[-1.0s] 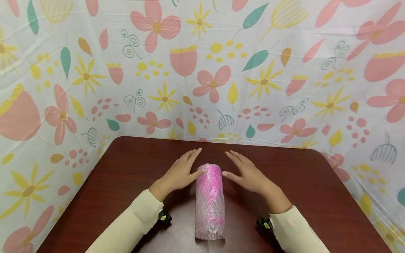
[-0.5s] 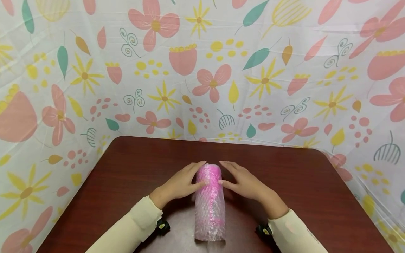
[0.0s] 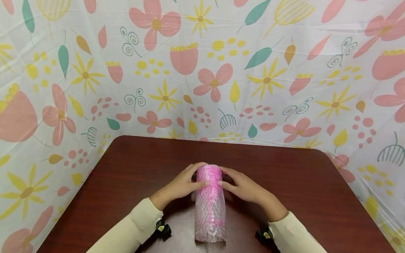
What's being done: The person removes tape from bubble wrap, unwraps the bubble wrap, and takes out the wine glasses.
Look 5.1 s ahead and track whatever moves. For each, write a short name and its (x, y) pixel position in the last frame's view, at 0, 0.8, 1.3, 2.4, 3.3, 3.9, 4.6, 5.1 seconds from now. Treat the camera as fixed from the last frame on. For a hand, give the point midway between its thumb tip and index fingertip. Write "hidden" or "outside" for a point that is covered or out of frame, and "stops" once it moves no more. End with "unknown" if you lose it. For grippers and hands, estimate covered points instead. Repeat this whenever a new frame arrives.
pink wine glass in bubble wrap: (210, 202) (214, 195) (215, 192) (207, 194) (207, 192) (208, 191) (210, 191) (213, 191)
left hand: (214, 173) (213, 167) (210, 162) (210, 161) (209, 161) (209, 160) (206, 157) (211, 161)
right hand: (225, 175) (228, 169) (229, 166) stops

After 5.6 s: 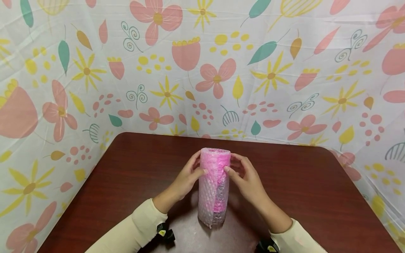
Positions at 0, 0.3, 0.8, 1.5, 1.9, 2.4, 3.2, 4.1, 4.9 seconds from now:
pink wine glass in bubble wrap: (214, 188) (213, 187) (212, 188) (211, 190) (211, 190) (211, 191) (211, 191) (207, 187) (205, 186)
right hand: (233, 162) (234, 161) (236, 162) (239, 163) (240, 162) (241, 162) stops

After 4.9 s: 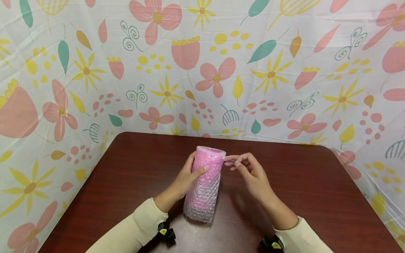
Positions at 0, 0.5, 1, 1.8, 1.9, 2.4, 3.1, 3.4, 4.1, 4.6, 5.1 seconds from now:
right hand: (243, 163) (235, 170) (229, 177) (227, 182) (227, 183) (228, 181) (231, 172) (232, 169) (233, 171) (233, 172) (231, 173)

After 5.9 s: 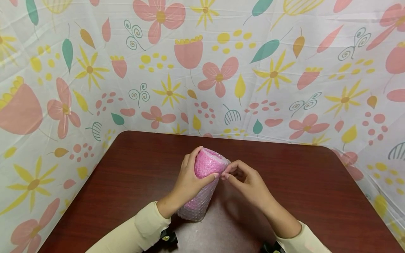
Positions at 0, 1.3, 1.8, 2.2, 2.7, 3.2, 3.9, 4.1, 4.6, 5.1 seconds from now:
right hand: (231, 175) (233, 173) (234, 172) (235, 174) (235, 171) (234, 170) (234, 171) (234, 170) stops

